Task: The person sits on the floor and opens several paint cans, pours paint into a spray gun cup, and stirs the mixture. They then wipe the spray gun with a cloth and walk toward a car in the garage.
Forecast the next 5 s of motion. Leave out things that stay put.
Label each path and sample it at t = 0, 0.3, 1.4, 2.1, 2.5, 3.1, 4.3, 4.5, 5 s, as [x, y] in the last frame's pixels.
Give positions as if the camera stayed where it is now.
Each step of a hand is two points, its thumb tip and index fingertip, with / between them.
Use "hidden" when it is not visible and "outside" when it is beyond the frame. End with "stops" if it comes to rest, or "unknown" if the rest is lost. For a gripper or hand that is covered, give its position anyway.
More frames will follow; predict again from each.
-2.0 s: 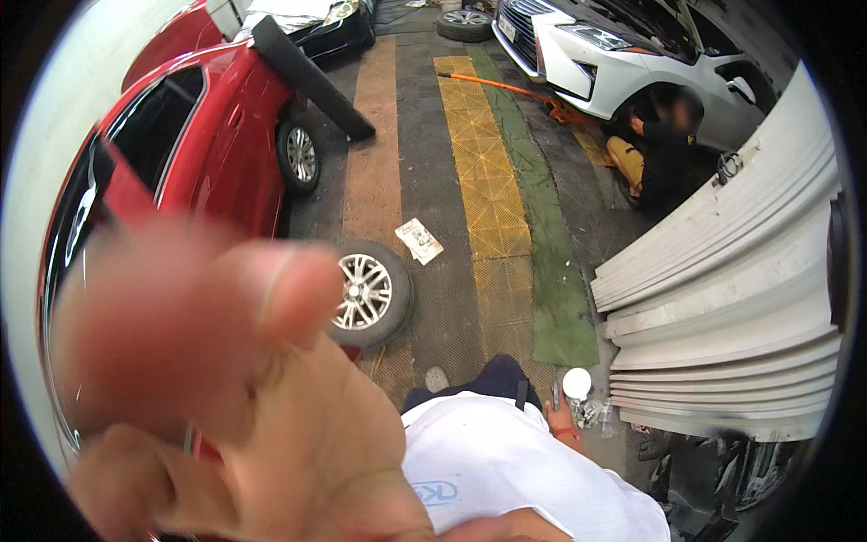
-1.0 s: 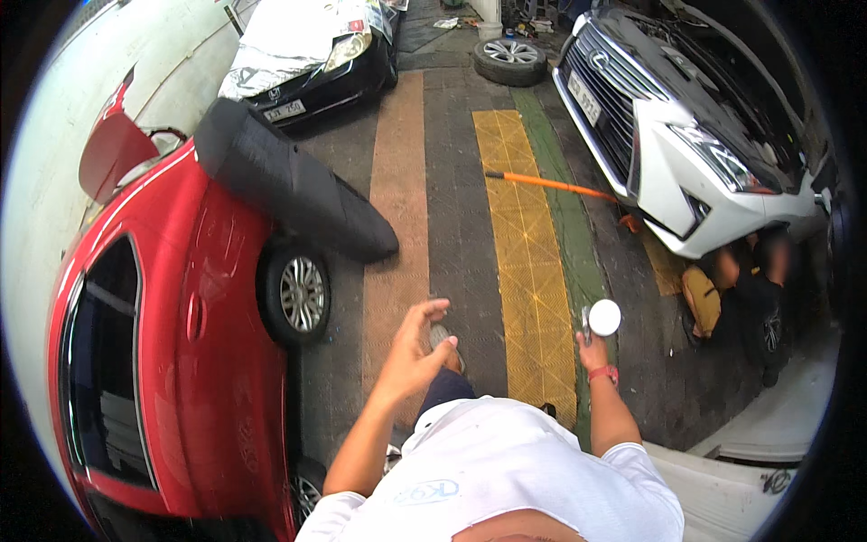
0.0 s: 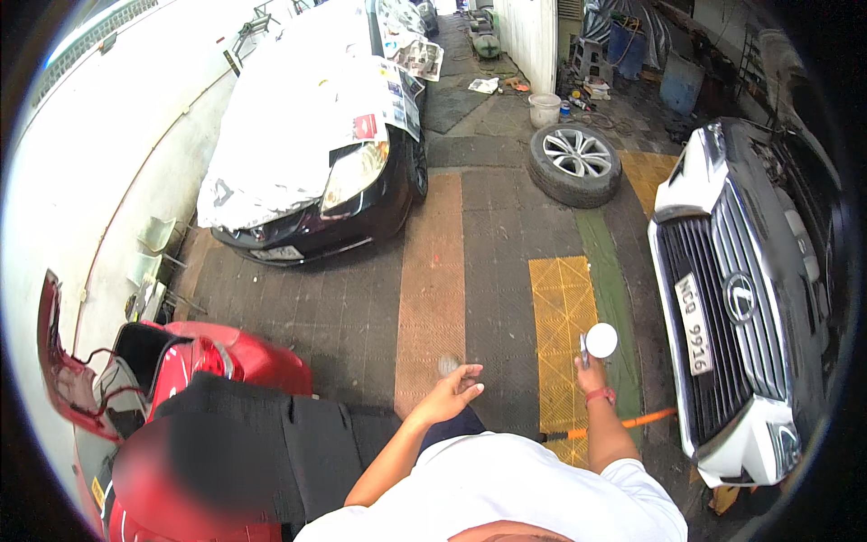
spray gun with white-lidded cup: [593, 344] [568, 287] [511, 84] [476, 44] [464, 33] [446, 24] [431, 12] stops
left hand: [481, 387]/[480, 368] [474, 287]/[476, 279] [490, 76]/[491, 81] [478, 40]/[482, 47] [467, 33]/[470, 34] [445, 24]/[447, 25] [430, 11]/[431, 12] [427, 8]/[429, 9] [426, 5]/[427, 6]
right hand: [576, 361]/[587, 347] [551, 304]/[561, 293] [504, 88]/[509, 90] [478, 49]/[475, 49] [482, 31]/[478, 29] [507, 62]/[512, 67] [461, 19]/[463, 21] [458, 13]/[458, 16] [471, 18]/[470, 20]

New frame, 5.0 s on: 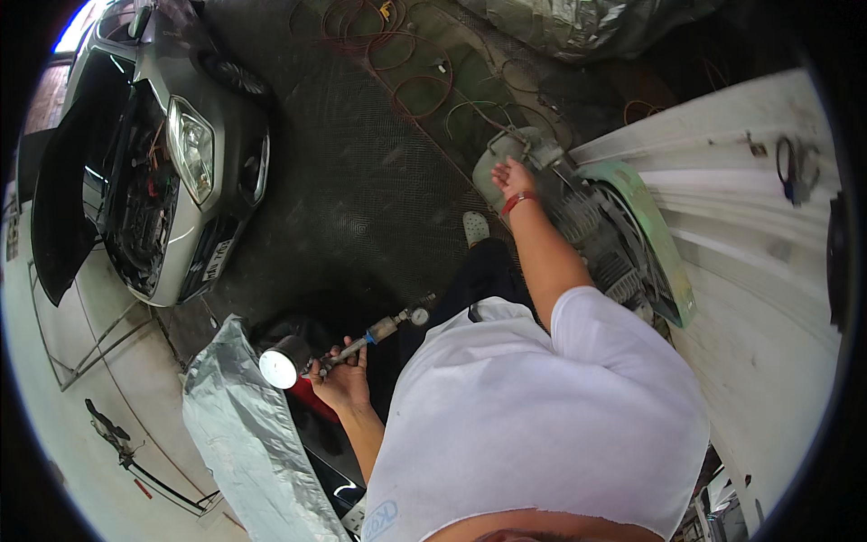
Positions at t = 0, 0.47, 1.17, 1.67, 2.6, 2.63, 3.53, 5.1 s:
spray gun with white-lidded cup: [325, 358] [242, 264] [191, 122] [192, 62] outside outside outside outside
left hand: [313, 361]/[327, 358] [230, 261]/[241, 260] [185, 122]/[192, 122] [186, 61]/[193, 62] outside outside outside outside
right hand: [508, 156]/[501, 160] [532, 145]/[523, 151] [408, 199]/[413, 205] [371, 34]/[382, 40] [303, 94]/[314, 102] [301, 89]/[312, 97] [321, 86]/[329, 96] unknown

